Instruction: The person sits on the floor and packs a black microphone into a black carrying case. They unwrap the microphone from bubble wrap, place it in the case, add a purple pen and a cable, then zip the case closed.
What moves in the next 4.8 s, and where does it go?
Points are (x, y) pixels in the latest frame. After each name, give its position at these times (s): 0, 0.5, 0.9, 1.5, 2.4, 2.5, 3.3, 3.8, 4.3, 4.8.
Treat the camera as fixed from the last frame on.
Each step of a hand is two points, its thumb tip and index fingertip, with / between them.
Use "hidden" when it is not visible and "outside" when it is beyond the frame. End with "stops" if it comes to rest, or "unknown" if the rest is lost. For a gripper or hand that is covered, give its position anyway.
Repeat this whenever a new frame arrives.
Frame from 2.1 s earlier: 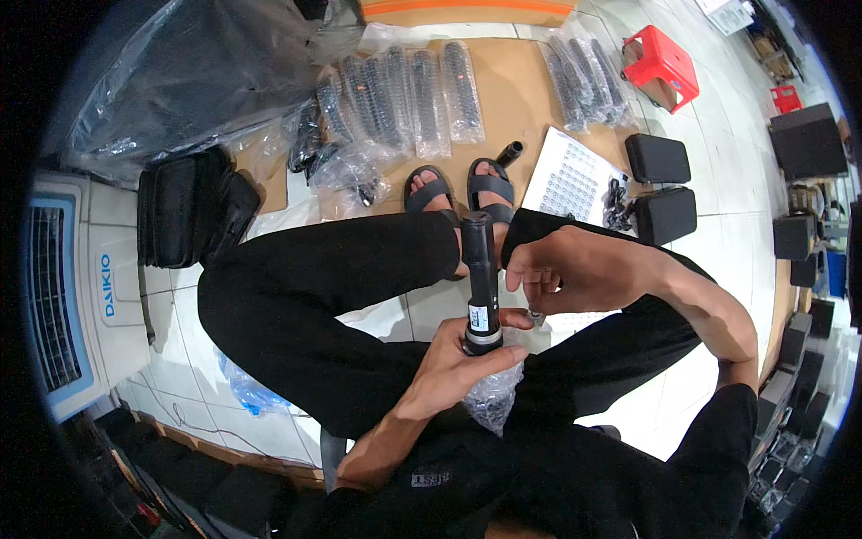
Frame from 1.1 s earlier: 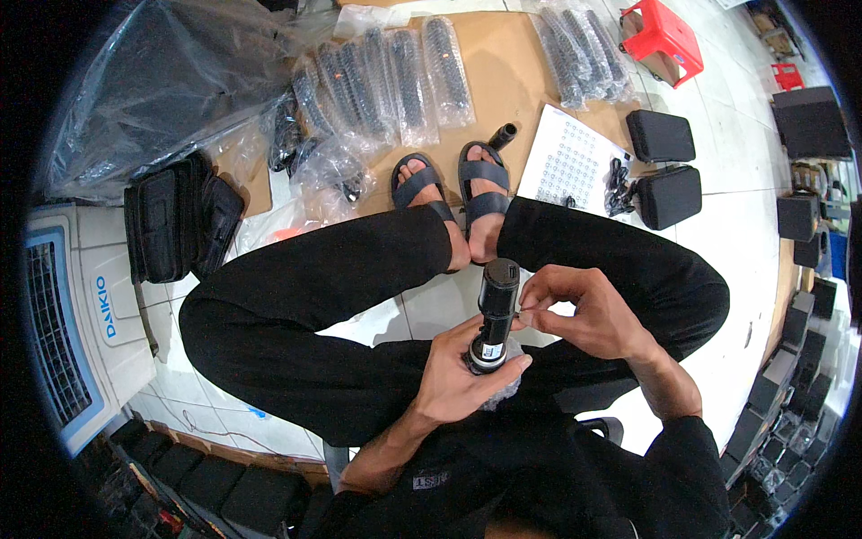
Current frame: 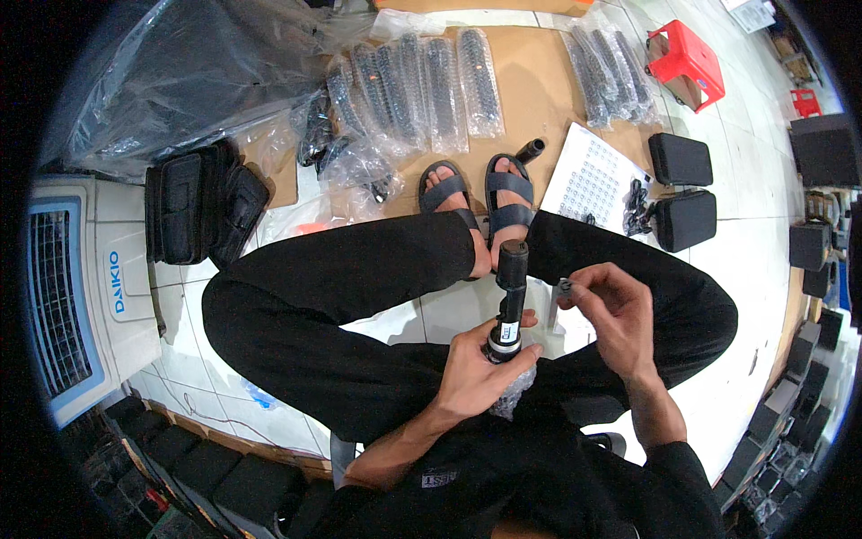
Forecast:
small square gray sticker: (564, 287) (532, 276) (528, 275) (528, 274) (522, 273) (523, 274) (520, 273) (527, 276) (526, 271) (526, 267)
left hand: (534, 351)/(532, 325) (539, 348)/(528, 329) (539, 351)/(526, 331) (535, 353)/(525, 333) (533, 354)/(524, 334) (532, 355)/(525, 334) (526, 357)/(523, 338) stops
right hand: (570, 292)/(568, 289) (540, 280)/(541, 278) (538, 280)/(541, 280) (536, 279)/(544, 281) (531, 280)/(538, 277) (530, 278)/(536, 276) (532, 276)/(535, 262) (534, 270)/(524, 248) (524, 266)/(531, 249) (524, 274)/(520, 244)

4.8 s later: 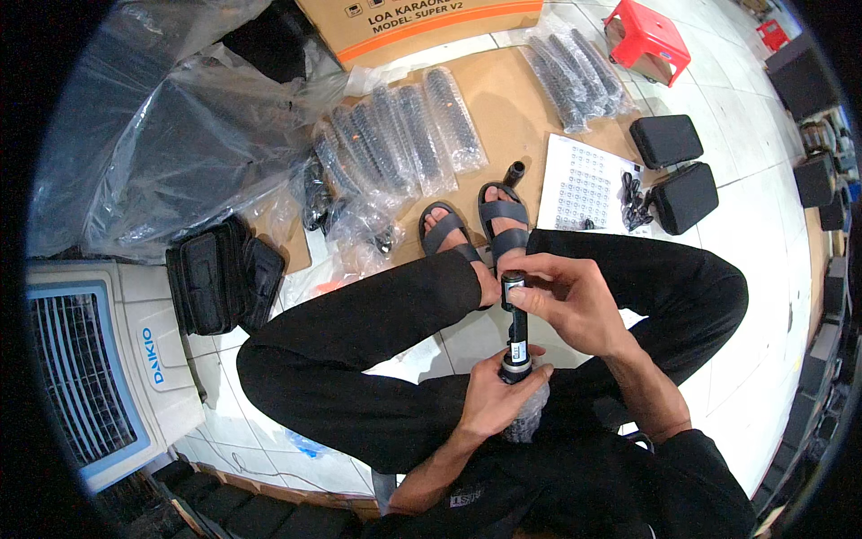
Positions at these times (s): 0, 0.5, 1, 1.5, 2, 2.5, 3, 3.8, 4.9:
black microphone with bubble wrap: (519, 354) (521, 357) (525, 357) (525, 348) (525, 342) (547, 356) (555, 367) (554, 370) (561, 385)
black microphone handle sleeve: (513, 174) (513, 174) (513, 174) (513, 174) (508, 154) (540, 249) (544, 340) (542, 347) (559, 368)
small square gray sticker: (513, 291) (517, 285) (527, 289) (519, 277) (513, 268) hidden hidden hidden hidden
left hand: (547, 369)/(539, 358) (549, 377)/(546, 367) (551, 378)/(547, 369) (551, 369)/(548, 361) (546, 356)/(546, 357) (565, 372)/(556, 372) (574, 385)/(563, 374) (578, 389)/(562, 384) (582, 405)/(569, 403)
right hand: (511, 298)/(506, 270) (512, 298)/(506, 273) (523, 271)/(517, 280) (536, 190)/(546, 188) (515, 150)/(520, 140) (564, 221)/(536, 205) (563, 302)/(562, 288) (557, 316)/(553, 277) (562, 341)/(579, 323)

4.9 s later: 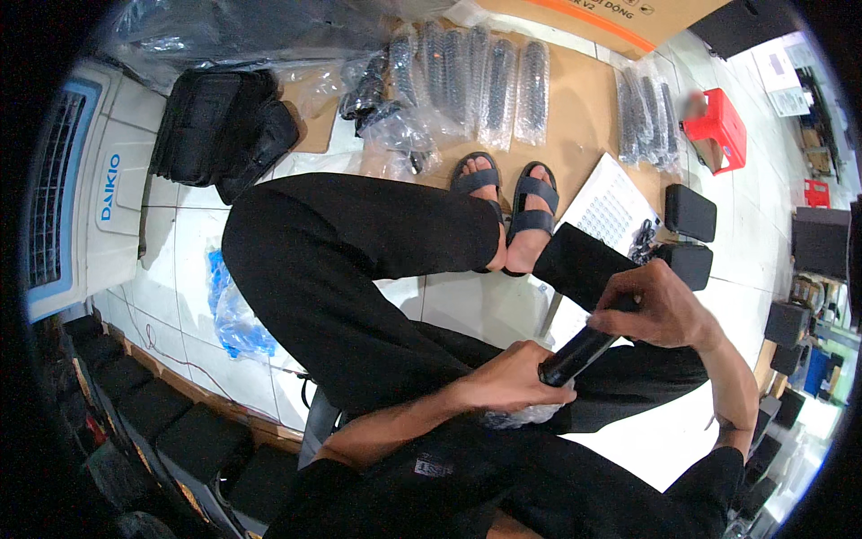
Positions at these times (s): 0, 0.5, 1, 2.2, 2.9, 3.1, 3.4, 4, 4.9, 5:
black microphone with bubble wrap: (556, 369) (562, 351) (568, 359) (572, 171) (555, 156) stops
black microphone with bubble wrap: hidden hidden hidden hidden (645, 107) (645, 107) (645, 107) (617, 146) (552, 134) (538, 143)
left hand: (568, 395)/(549, 391) (571, 372)/(548, 361) (570, 380)/(548, 362) (486, 110)/(482, 100) (501, 231)/(498, 230) (494, 232)/(491, 231) (500, 224)/(496, 224) (522, 195)/(518, 199) (534, 172)/(529, 155) (503, 68)/(492, 59)
right hand: (595, 323)/(606, 316) (598, 306)/(617, 314) (600, 307)/(616, 307) (641, 218)/(647, 176) (526, 193)/(513, 177) (559, 146)/(554, 131) (628, 124)/(645, 131) (599, 187)/(581, 192) (514, 231)/(514, 210) (511, 236)/(513, 206)

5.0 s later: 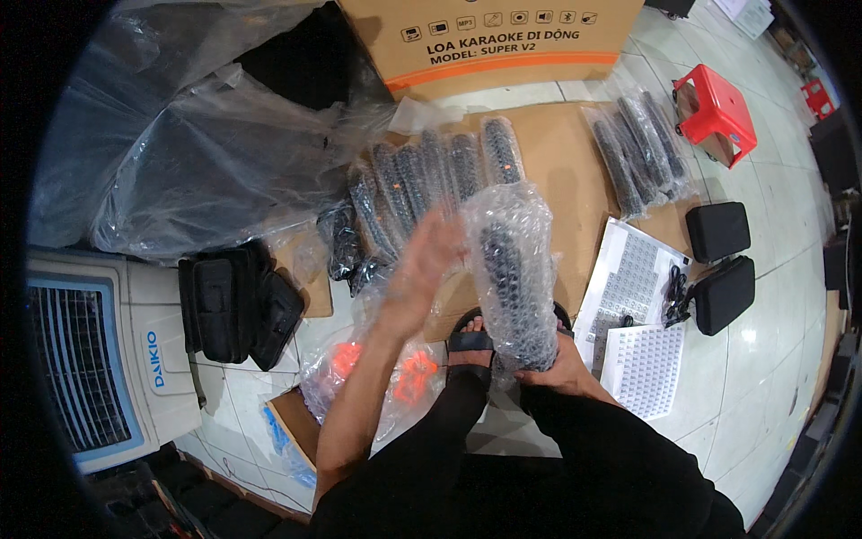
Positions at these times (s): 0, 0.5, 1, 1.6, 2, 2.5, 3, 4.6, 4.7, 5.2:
black microphone with bubble wrap: (516, 290) (518, 289) (534, 322) (511, 324) (516, 327) (515, 330) (520, 333) (541, 337) (540, 338) (546, 332)
black microphone handle sleeve: (502, 263) (506, 245) (566, 298) (551, 310) (556, 315) (556, 317) (585, 309) (577, 276) stops
left hand: (441, 240)/(439, 205) (545, 296)/(536, 276) (539, 330)/(524, 320) (507, 331)/(498, 324) (509, 334)/(500, 328) (511, 336)/(503, 329) (515, 342)/(507, 335) (522, 352)/(518, 347) stops
right hand: (518, 377)/(519, 336) (518, 366)/(518, 336) (603, 269)/(584, 257) (577, 316)/(575, 289) (579, 327)/(579, 299) (582, 317)/(579, 299) (601, 304)/(598, 294) (604, 372)/(618, 363) stops

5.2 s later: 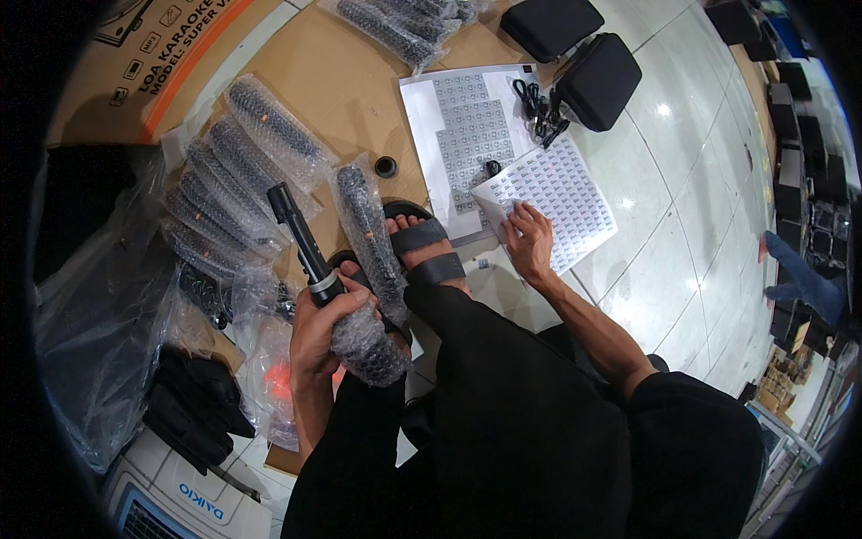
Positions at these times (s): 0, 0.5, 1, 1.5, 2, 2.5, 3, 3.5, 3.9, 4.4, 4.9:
black microphone with bubble wrap: (326, 287) (327, 287) (326, 287) (326, 286) (327, 286) (327, 287) (327, 286) (342, 283) (326, 279) (323, 278) (364, 272)
small white printed label: hidden hidden hidden hidden hidden hidden hidden hidden (395, 252) (392, 250) (356, 258)
left hand: (360, 293)/(359, 287) (362, 294)/(361, 288) (362, 294)/(361, 288) (362, 294)/(362, 288) (362, 293)/(362, 287) (362, 294)/(363, 288) (364, 293)/(364, 290) (374, 293)/(378, 279) (354, 285)/(366, 269) (354, 282)/(362, 267) (394, 289)/(388, 274)
right hand: (506, 225)/(512, 215) (507, 223)/(510, 215) (509, 222)/(512, 214) (510, 222)/(513, 215) (512, 220)/(516, 215) (513, 221)/(517, 215) (514, 222)/(517, 216) (479, 231)/(483, 222) (412, 270)/(403, 258) (406, 247)/(403, 239) (364, 252)/(367, 254)

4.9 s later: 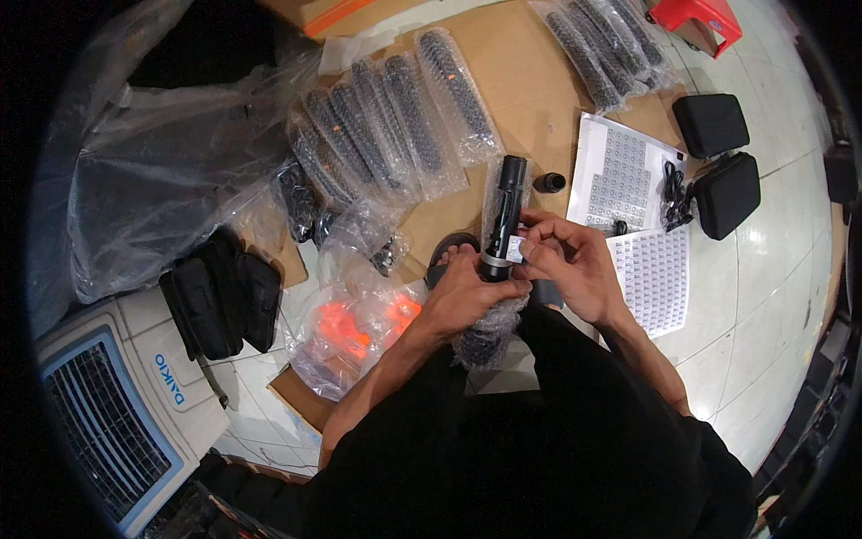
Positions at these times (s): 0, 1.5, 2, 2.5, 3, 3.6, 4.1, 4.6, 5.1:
small white printed label: (516, 249) (506, 243) (500, 248) stops
right hand: (529, 248)/(526, 250) (515, 251)/(522, 219) (552, 217)/(541, 222) (598, 180)/(595, 170) stops

